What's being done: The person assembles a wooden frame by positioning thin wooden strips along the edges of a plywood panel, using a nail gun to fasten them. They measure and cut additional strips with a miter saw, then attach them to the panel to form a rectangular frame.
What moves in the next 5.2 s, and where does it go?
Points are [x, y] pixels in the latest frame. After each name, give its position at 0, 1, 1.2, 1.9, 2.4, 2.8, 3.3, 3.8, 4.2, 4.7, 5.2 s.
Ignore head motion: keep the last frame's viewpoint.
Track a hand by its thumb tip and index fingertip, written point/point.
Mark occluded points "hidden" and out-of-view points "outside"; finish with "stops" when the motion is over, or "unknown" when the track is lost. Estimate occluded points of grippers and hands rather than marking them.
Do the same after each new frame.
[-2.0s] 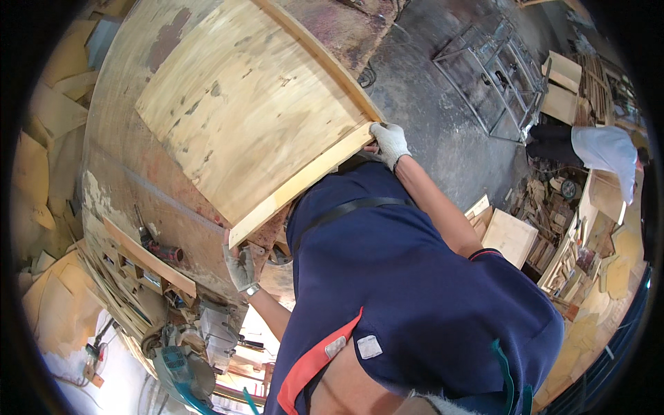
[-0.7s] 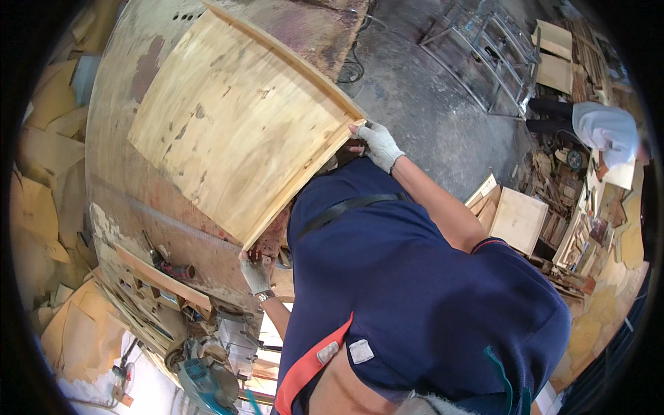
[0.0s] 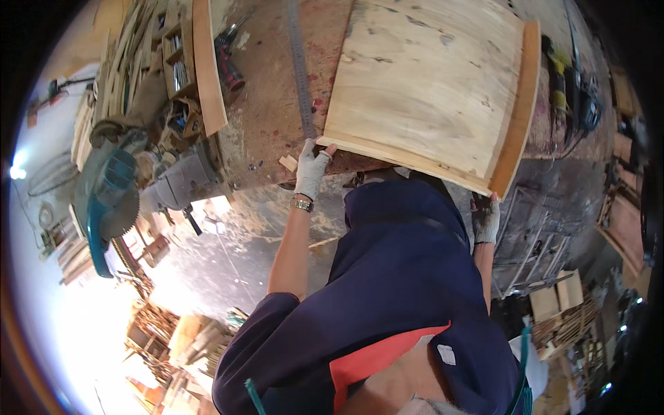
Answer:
pale wooden strip: [405, 159] [429, 157] [430, 159] [428, 162] [418, 144] [428, 69] [415, 81] [363, 154] [264, 128] [246, 125] [246, 125]
reddish-brown wooden strip: [205, 62] [205, 62] [205, 62] [205, 62] [205, 62] [198, 47] [200, 111] [206, 238] [182, 267] [197, 241] [190, 235]
left hand: [333, 146]/[326, 139] [359, 150]/[336, 141] [361, 153]/[338, 144] [360, 155]/[338, 148] [313, 128]/[286, 130] [234, 89]/[224, 86] [205, 173]/[236, 131] [242, 287]/[242, 251] [220, 305]/[214, 278] [167, 266]/[178, 258] [166, 231]/[167, 238]
right hand: [496, 193]/[486, 186] [518, 196]/[506, 188] [520, 195]/[510, 188] [516, 190]/[509, 191] [474, 175]/[483, 176] [453, 150]/[457, 159] [403, 196]/[415, 176] [307, 256]/[322, 239] [233, 224]/[232, 185] [216, 214]/[217, 198] [203, 223]/[215, 207]

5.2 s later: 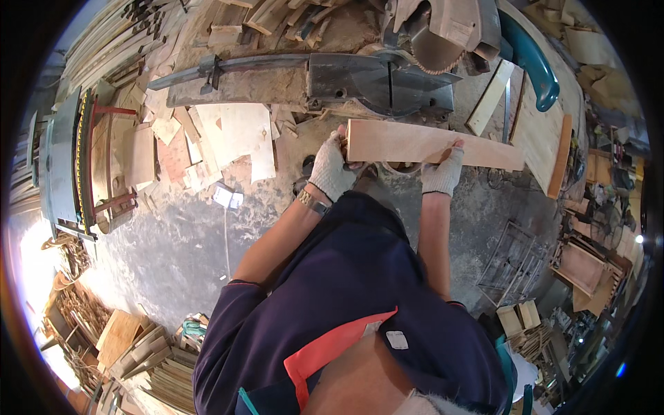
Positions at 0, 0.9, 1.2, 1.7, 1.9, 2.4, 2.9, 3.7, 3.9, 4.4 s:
pale wooden strip: [491, 98] [491, 98] [491, 98] [491, 98] [491, 98] [491, 98] [491, 98] [503, 103] [505, 128] [434, 143]
reddish-brown wooden strip: [436, 145] [460, 148] [452, 146] [463, 145] [464, 143] [461, 148] [523, 230] [525, 272] [500, 186] [367, 85]
left hand: [338, 127]/[345, 136] [398, 135]/[397, 137] [379, 122]/[379, 136] [424, 161]/[425, 165] [421, 156]/[427, 158] [408, 138]/[405, 139] [408, 150]/[414, 142] [468, 140]/[457, 126] [443, 179]/[431, 151] [340, 218]/[342, 165]
right hand: [462, 141]/[451, 136] [478, 140]/[470, 137] [476, 140]/[468, 135] [479, 138]/[470, 134] [478, 138]/[470, 136] [477, 142]/[470, 140] [533, 229]/[529, 227] [528, 272]/[527, 270] [507, 190]/[504, 189] [361, 87]/[358, 87]

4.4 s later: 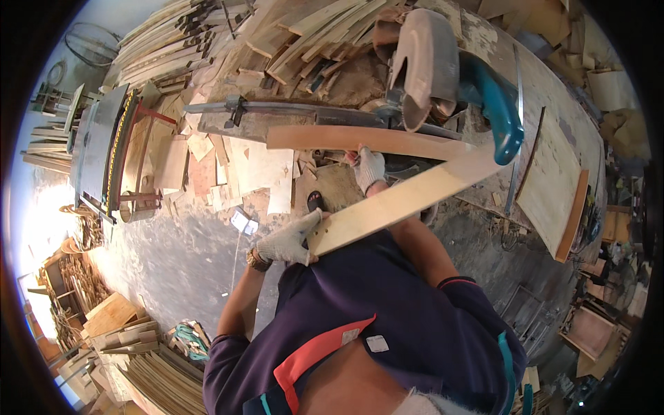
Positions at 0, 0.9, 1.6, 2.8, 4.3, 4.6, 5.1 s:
pale wooden strip: [405, 199] [375, 172] [349, 138] stops
dark metal saw fence stop: [234, 109] [234, 109] [236, 117] hidden [231, 114] [232, 109] [196, 112]
left hand: [316, 260]/[327, 213] [299, 195]/[311, 164] [229, 132]/[236, 130] [444, 53]/[448, 47] [230, 127]/[230, 130] [244, 107]/[231, 108] [239, 122]/[220, 105]
right hand: [362, 142]/[360, 141] [436, 175]/[417, 167] [371, 173]/[364, 181] [463, 71]/[471, 69] [498, 91]/[521, 105] [514, 104]/[536, 107] [512, 102]/[532, 105]

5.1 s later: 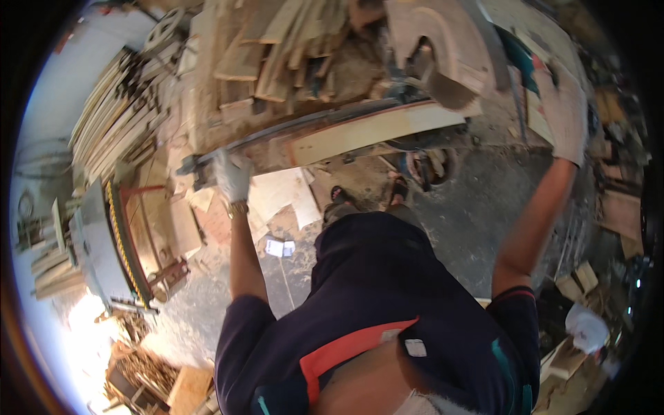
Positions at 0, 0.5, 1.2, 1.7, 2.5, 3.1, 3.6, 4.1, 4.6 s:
pale wooden strip: [379, 129] [383, 122] [373, 119] [373, 119] [376, 118] [373, 120] [374, 119] [372, 119] [366, 117]
left hand: [246, 155]/[217, 147] [309, 156]/[289, 143] [289, 149]/[287, 145] [284, 150]/[284, 147] [287, 148]/[281, 144] [290, 149]/[280, 143] [290, 146]/[280, 143] [290, 149]/[277, 150] [313, 139]/[292, 148]
right hand: [539, 66]/[547, 61] [449, 126]/[455, 108] [448, 116]/[448, 102] [448, 118]/[446, 105] [450, 117]/[445, 104] [449, 116]/[444, 105] [450, 116]/[447, 107] [449, 116]/[444, 102] [461, 115]/[457, 103]

